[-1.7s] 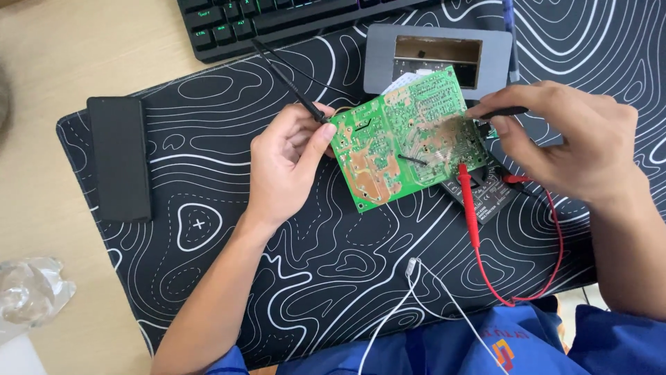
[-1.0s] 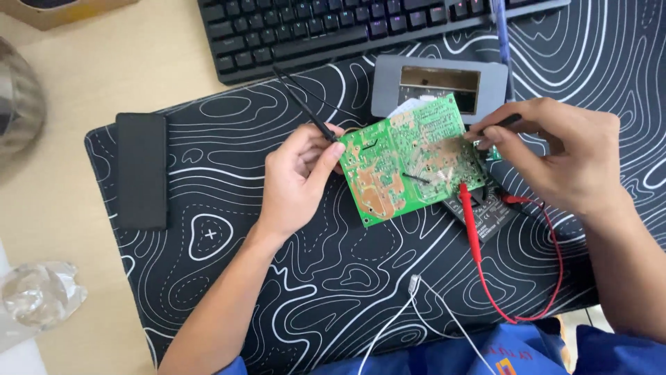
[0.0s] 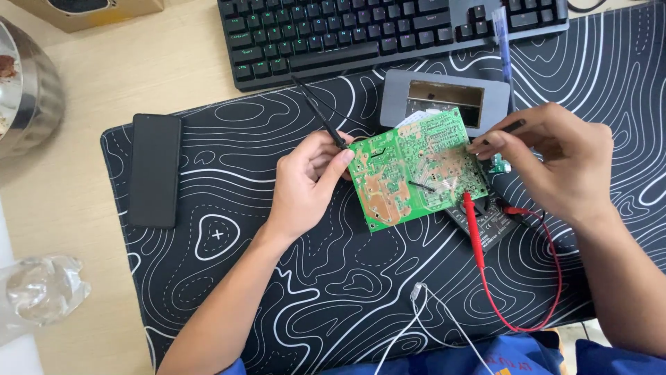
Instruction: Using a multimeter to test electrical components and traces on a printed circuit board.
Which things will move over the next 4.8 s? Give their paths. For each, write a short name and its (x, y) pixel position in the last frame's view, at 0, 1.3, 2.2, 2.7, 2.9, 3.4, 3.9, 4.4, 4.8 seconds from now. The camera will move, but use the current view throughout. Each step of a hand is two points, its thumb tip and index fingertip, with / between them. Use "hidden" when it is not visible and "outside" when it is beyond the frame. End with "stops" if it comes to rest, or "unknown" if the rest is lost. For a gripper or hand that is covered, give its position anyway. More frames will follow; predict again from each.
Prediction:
black tweezers: (502, 132) (498, 143) (500, 136) (502, 132) (502, 134) (502, 135) (499, 144) (498, 148) (501, 141)
right hand: (489, 136)/(496, 131) (483, 147)/(491, 136) (483, 142)/(503, 119) (479, 142)/(494, 127) (481, 143)/(494, 125) (480, 142)/(496, 126) (483, 149)/(493, 135) (478, 156)/(485, 143) (480, 146)/(488, 137)

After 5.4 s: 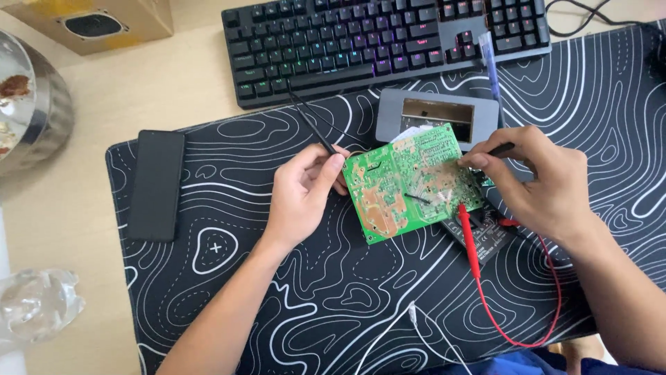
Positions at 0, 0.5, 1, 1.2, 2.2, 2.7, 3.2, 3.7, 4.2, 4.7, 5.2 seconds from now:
black tweezers: (492, 152) (492, 155) (491, 158) (490, 158) (493, 152) (494, 152) (491, 160) (486, 163) (486, 161) (500, 145) (503, 138)
right hand: (478, 155)/(485, 147) (478, 158)/(481, 150) (484, 163)/(485, 152) (476, 164)/(480, 154) (471, 157)/(488, 147) (478, 149)/(490, 146) (475, 159)/(485, 155) (468, 161)/(479, 155) (467, 161)/(480, 154) (473, 150)/(493, 145) (478, 142)/(497, 142)

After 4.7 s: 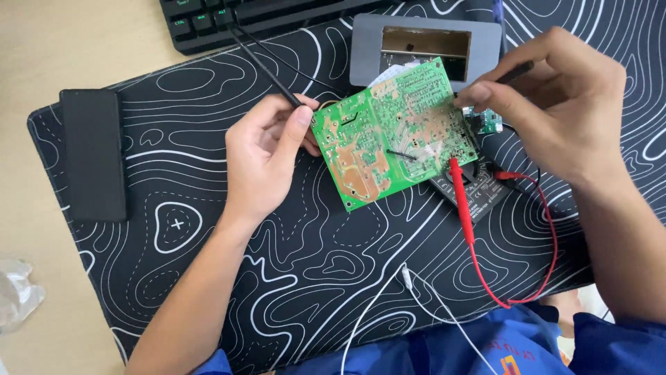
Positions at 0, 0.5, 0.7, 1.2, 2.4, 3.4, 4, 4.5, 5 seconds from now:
black tweezers: (504, 80) (508, 71) (509, 70) (511, 77) (499, 82) (492, 93) (494, 88) stops
right hand: (470, 88)/(494, 81) (476, 78)/(500, 77) (478, 75)/(499, 76) (480, 74)/(504, 66) (478, 81)/(490, 74) (470, 90)/(475, 85) (472, 85)/(478, 79) (475, 82)/(482, 78) (475, 80)/(482, 77)

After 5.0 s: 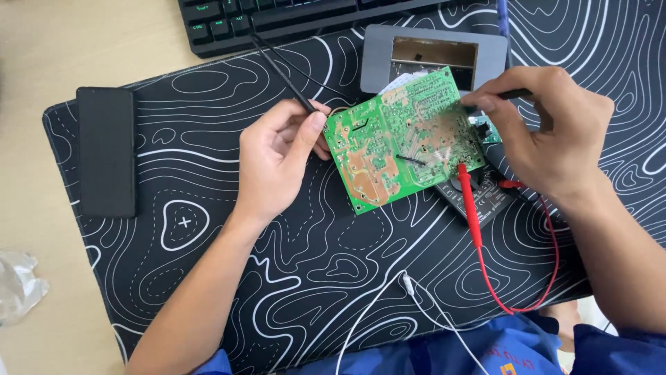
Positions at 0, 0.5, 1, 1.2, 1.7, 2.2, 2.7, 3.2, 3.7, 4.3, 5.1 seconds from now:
black tweezers: (502, 97) (500, 97) (502, 98) (502, 98) (501, 98) (499, 99) (499, 98) (499, 97) (499, 96) (533, 26) (534, 81)
right hand: (482, 92)/(490, 89) (480, 92)/(490, 87) (489, 89)/(488, 91) (484, 89)/(487, 90) (479, 90)/(486, 89) (482, 91)/(484, 91) (482, 90)/(484, 91) (477, 91)/(484, 89) (477, 93)/(486, 88) (516, 27)/(524, 21) (505, 75)/(514, 68)

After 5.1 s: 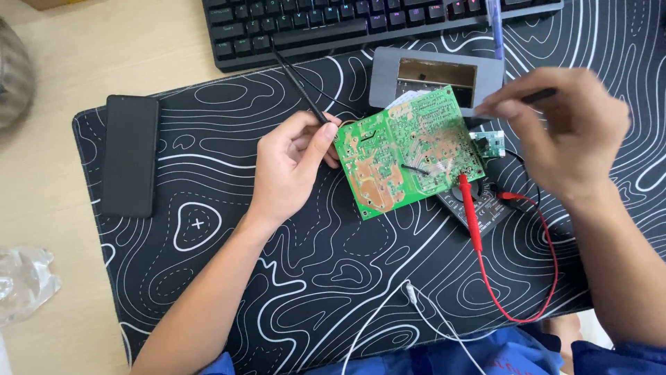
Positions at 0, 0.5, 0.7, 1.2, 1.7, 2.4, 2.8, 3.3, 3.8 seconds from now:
black tweezers: (526, 100) (497, 107) (498, 106) (489, 116) (421, 185) (364, 176) (363, 178) (356, 200) (367, 203)
left hand: (333, 129)/(340, 131) (332, 130)/(340, 130) (334, 131)/(338, 125) (332, 129)/(307, 116) (404, 194)/(393, 176) (376, 178)/(372, 171) (374, 178)/(372, 172) (373, 188)/(377, 182) (385, 194)/(390, 189)
right hand: (500, 94)/(508, 88) (468, 117)/(496, 87) (468, 114)/(496, 87) (484, 116)/(481, 106) (417, 189)/(415, 176) (540, 50)/(522, 27) (532, 43)/(494, 22) (517, 59)/(495, 46) (460, 120)/(471, 68)

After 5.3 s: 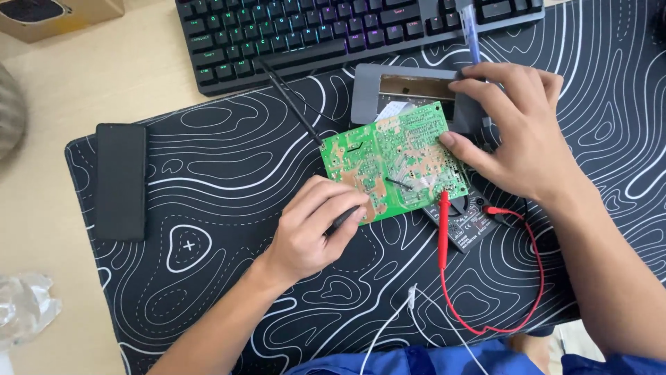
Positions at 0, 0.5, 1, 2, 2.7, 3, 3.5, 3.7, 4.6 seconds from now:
black tweezers: (344, 217) (342, 217) (343, 210) (342, 210) (350, 207) stops
right hand: (444, 137)/(455, 86) (446, 137)/(463, 72) (446, 139)/(458, 77) stops

